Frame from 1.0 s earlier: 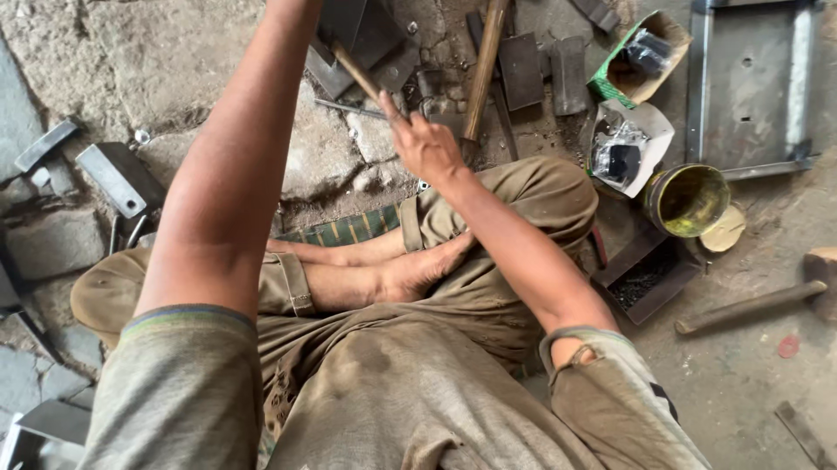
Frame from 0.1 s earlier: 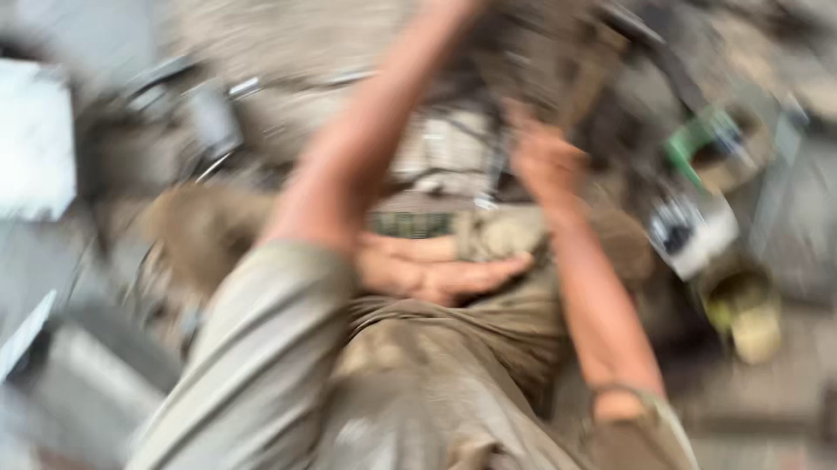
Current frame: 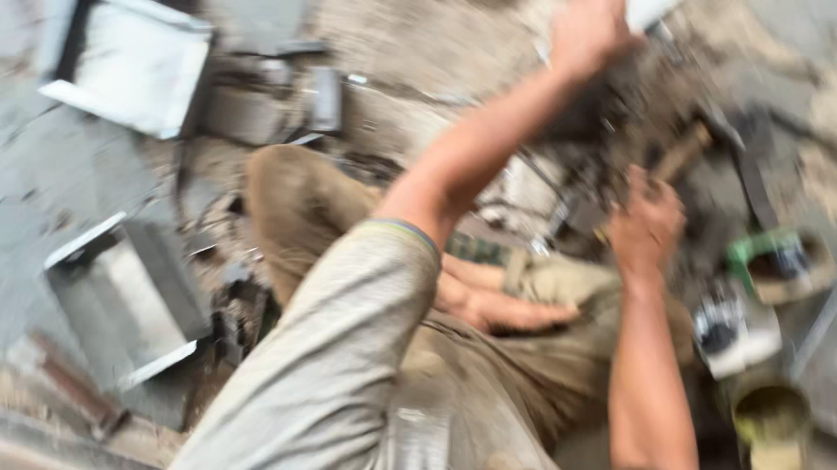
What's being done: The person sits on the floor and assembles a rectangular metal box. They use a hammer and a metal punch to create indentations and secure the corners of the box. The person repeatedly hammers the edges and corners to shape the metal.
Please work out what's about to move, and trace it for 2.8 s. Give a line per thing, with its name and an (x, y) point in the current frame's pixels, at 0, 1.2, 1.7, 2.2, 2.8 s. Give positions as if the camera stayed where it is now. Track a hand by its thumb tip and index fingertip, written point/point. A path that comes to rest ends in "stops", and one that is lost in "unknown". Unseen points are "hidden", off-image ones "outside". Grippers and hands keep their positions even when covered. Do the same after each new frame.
wooden-handled hammer: (637, 154) hidden hidden hidden (595, 193)
rectangular sheet-metal box: (595, 65) (557, 136) (620, 155) (505, 161) (263, 284)
shallow metal lid with two slots: (131, 63) (180, 78) (179, 93) (324, 260) (336, 220)
left hand: (648, 34)/(623, 1) (216, 101)/(183, 90) (162, 177)/(158, 179) (227, 291)/(235, 280) (157, 295)/(177, 292)
right hand: (611, 199)/(635, 162) (619, 212)/(678, 167) (675, 259)/(717, 210) (670, 218)/(641, 163) (377, 219)/(408, 172)

